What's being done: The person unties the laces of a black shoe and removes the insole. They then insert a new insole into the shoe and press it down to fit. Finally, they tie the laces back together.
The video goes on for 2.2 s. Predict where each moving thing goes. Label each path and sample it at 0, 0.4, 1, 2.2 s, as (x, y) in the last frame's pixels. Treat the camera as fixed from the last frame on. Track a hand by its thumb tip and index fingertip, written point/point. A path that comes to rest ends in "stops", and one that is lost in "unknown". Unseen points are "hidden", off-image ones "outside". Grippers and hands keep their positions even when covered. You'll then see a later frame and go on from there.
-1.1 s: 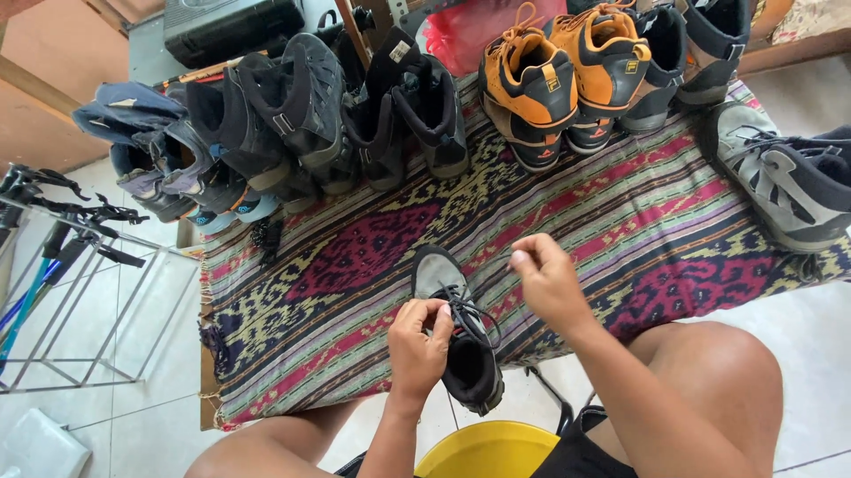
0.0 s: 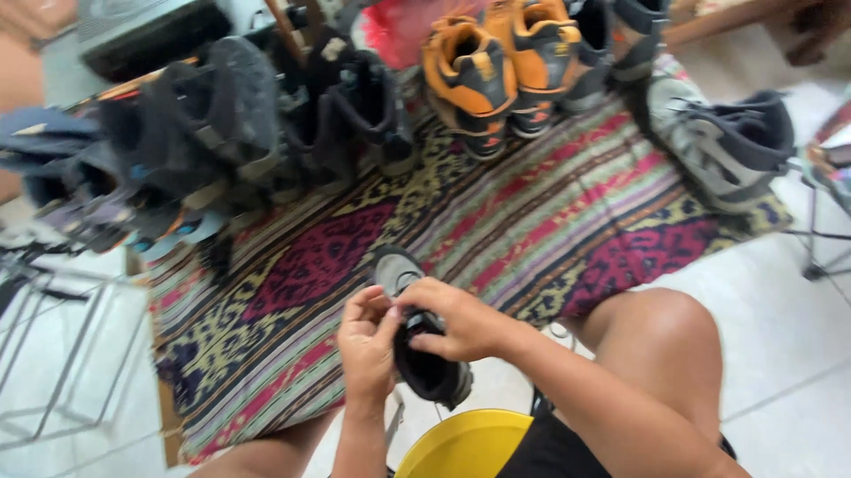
dark shoelace: (414, 316) (414, 290) (428, 290) (416, 295)
left hand: (397, 309)/(380, 290) (419, 315)/(417, 298) (421, 303)/(422, 305) (413, 318)/(396, 283)
right hand: (414, 337)/(396, 302) (421, 292)/(428, 294) (415, 306)/(415, 296) (421, 309)/(414, 278)

